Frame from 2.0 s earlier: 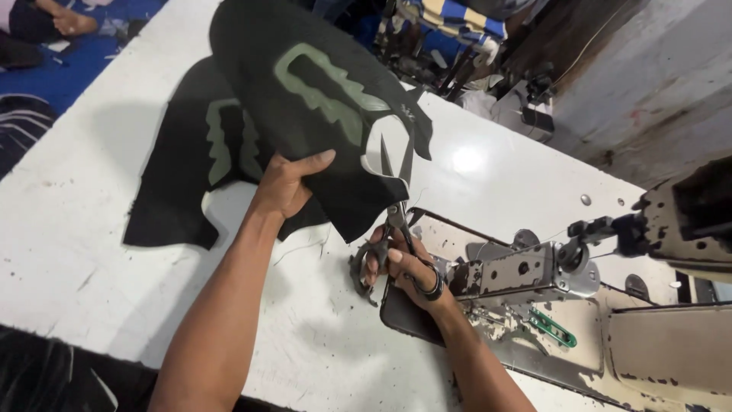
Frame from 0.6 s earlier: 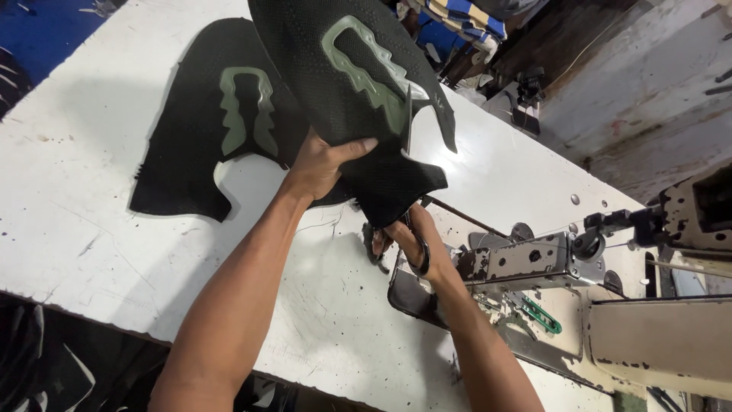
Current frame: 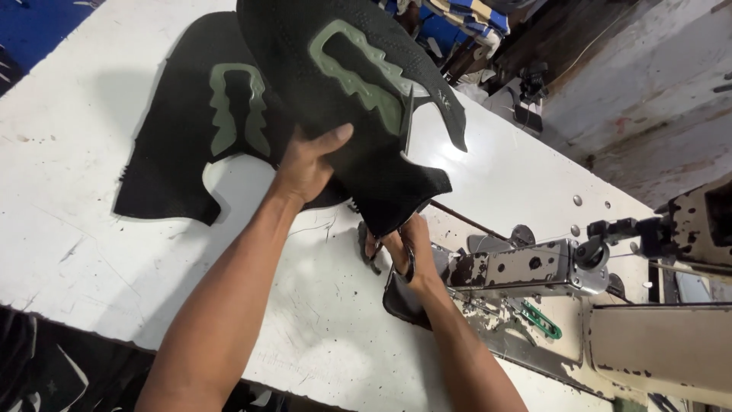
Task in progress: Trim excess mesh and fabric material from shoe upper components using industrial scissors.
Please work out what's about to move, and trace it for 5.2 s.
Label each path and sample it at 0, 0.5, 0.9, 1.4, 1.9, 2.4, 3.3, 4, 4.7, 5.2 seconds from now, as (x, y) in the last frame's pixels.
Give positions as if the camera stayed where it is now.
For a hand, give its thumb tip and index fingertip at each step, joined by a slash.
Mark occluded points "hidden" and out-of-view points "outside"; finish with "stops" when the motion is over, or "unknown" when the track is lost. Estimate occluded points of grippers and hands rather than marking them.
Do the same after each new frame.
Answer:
black mesh shoe upper with green trim: (352, 86) (347, 81) (341, 79) (329, 82) (352, 105) (354, 103) (357, 107) (360, 112) (367, 125) (367, 124)
large metal scissors: (400, 206) (396, 199) (393, 197) (396, 186) (391, 190) (388, 189) (386, 190) (382, 195) stops
left hand: (356, 137)/(360, 111) (350, 141)/(352, 118) (346, 139)/(347, 114) (326, 131)/(326, 98) (334, 141)/(341, 102) (335, 146)/(347, 105) (334, 141)/(345, 101) (327, 141)/(328, 91) (334, 154)/(341, 105) (340, 146)/(344, 125)
right hand: (378, 217)/(377, 234) (381, 221)/(366, 231) (374, 215)/(372, 230) (387, 225)/(387, 231) (391, 230)/(374, 218) (392, 229)/(368, 215) (385, 230)/(371, 222) (377, 232)/(372, 231) (374, 229)/(376, 234) (368, 231)/(373, 232)

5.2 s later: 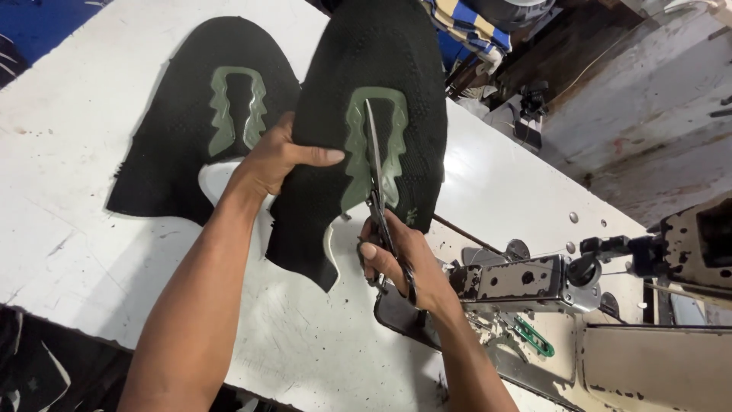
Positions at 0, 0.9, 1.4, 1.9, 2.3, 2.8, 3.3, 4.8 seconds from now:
black mesh shoe upper with green trim: (366, 140) (364, 149) (362, 151) (370, 152) (369, 151) (360, 148) (373, 155) (355, 169)
large metal scissors: (379, 212) (377, 216) (377, 216) (381, 210) (378, 209) (373, 209) (377, 207) (364, 201)
left hand: (338, 159)/(343, 140) (341, 157)/(341, 128) (344, 159)/(348, 142) (356, 167)/(360, 141) (349, 156)/(345, 150) (340, 150)/(342, 144) (346, 156)/(338, 124) (333, 149)/(329, 144)
right hand: (363, 244)/(368, 245) (369, 257)/(361, 240) (363, 245)/(367, 245) (360, 243)/(361, 237) (357, 239)/(358, 237) (358, 239)/(360, 238) (358, 241)/(358, 232) (348, 229)/(347, 222)

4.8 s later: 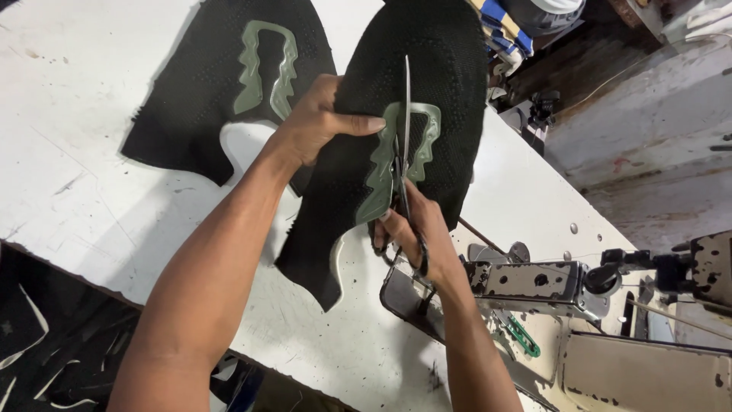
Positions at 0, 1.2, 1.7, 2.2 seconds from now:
black mesh shoe upper with green trim: (397, 149) (392, 138) (388, 159) (381, 166)
large metal scissors: (401, 183) (389, 151) (377, 162) (358, 161)
left hand: (379, 125)/(375, 120) (364, 124)/(365, 104) (351, 131)/(359, 119) (321, 85)/(349, 99)
right hand: (384, 208)/(379, 202) (367, 205)/(369, 168) (349, 202)/(343, 193) (333, 223)/(343, 196)

